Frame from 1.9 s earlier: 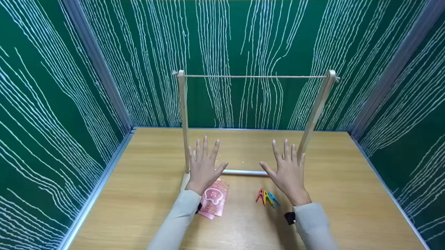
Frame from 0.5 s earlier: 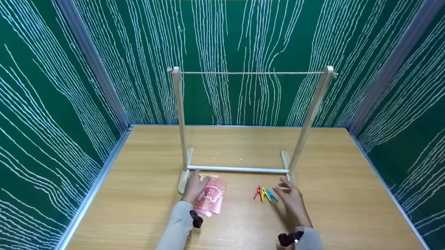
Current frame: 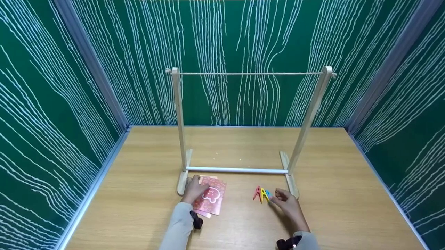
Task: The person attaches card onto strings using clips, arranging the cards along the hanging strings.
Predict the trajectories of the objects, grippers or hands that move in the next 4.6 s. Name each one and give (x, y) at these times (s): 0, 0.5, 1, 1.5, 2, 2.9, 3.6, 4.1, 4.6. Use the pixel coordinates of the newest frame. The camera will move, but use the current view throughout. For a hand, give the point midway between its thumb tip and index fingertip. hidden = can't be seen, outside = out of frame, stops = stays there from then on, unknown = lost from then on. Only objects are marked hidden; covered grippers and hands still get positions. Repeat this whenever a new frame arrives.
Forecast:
red bear card: (212, 195) (212, 195) (212, 196) (211, 195) (210, 196) (210, 195) (217, 189) (233, 184) (247, 169)
blue clothespin: (269, 194) (269, 194) (269, 194) (271, 196) (272, 196) (273, 193) (278, 190) (279, 185) (281, 169)
left hand: (214, 179) (216, 183) (216, 185) (216, 185) (216, 186) (212, 182) (219, 175) (232, 172) (246, 160)
right hand: (283, 192) (278, 195) (278, 196) (278, 196) (280, 197) (283, 193) (291, 188) (291, 179) (293, 163)

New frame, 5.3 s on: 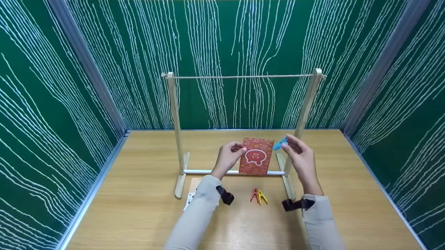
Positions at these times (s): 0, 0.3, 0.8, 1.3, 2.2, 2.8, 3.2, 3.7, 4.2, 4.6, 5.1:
red bear card: (256, 157) (260, 149) (264, 134) (271, 121) (278, 104) (281, 101) (280, 98) (282, 99) (281, 101) (280, 102) (285, 101)
blue clothespin: (280, 144) (280, 135) (283, 119) (287, 104) (295, 87) (298, 78) (299, 73) (295, 74) (293, 78) (291, 79) (290, 75)
left hand: (254, 146) (258, 139) (262, 125) (268, 112) (274, 95) (277, 92) (277, 89) (279, 90) (278, 92) stops
right hand: (294, 139) (294, 130) (298, 114) (303, 100) (311, 82) (316, 72) (317, 67) (311, 65) (306, 68) (303, 70) (304, 74)

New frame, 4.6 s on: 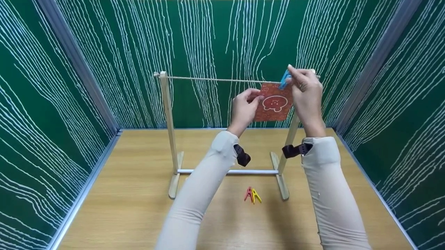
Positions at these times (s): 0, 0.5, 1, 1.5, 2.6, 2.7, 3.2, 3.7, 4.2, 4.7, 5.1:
left hand: (272, 93) (271, 95) (265, 98) (253, 111) (226, 140) (224, 143) (217, 156) (205, 167) (195, 174) (196, 177) (199, 179)
right hand: (297, 70) (298, 74) (300, 78) (299, 94) (286, 139) (285, 142) (279, 158) (273, 174) (270, 185) (269, 193) (265, 195)

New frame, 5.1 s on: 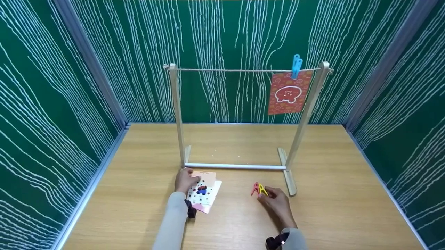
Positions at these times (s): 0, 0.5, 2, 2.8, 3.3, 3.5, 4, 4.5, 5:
panda card with dots: (202, 189) (202, 189) (202, 188) (202, 188) (203, 189) (203, 187) (206, 187) (212, 187) (218, 180)
yellow clothespin: (262, 190) (262, 190) (263, 190) (264, 190) (264, 189) (265, 190) (267, 189) (264, 187) (262, 180)
left hand: (206, 173) (207, 175) (206, 176) (207, 176) (207, 176) (208, 176) (210, 175) (217, 176) (222, 168)
right hand: (271, 190) (270, 191) (270, 192) (273, 192) (275, 192) (275, 194) (277, 188) (276, 182) (270, 174)

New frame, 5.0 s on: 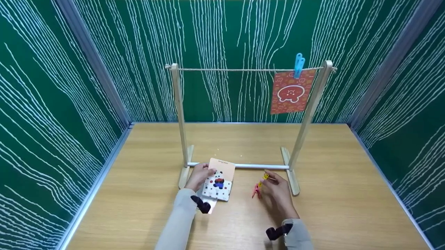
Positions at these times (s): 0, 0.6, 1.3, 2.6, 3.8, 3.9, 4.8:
panda card with dots: (219, 180) (226, 164) (237, 143) (249, 102) (250, 94) (250, 94) (250, 97)
yellow clothespin: (264, 180) (261, 167) (261, 139) (269, 87) (268, 65) (267, 65) (259, 72)
left hand: (224, 168) (229, 153) (238, 134) (250, 91) (250, 82) (250, 82) (250, 86)
right hand: (273, 174) (270, 161) (272, 134) (285, 82) (284, 60) (282, 59) (270, 64)

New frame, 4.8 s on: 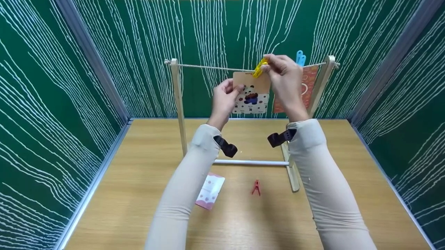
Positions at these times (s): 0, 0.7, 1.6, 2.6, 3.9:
left hand: (251, 81) (253, 84) (249, 81) (235, 94) (222, 149)
right hand: (272, 59) (269, 60) (266, 62) (274, 72) (272, 151)

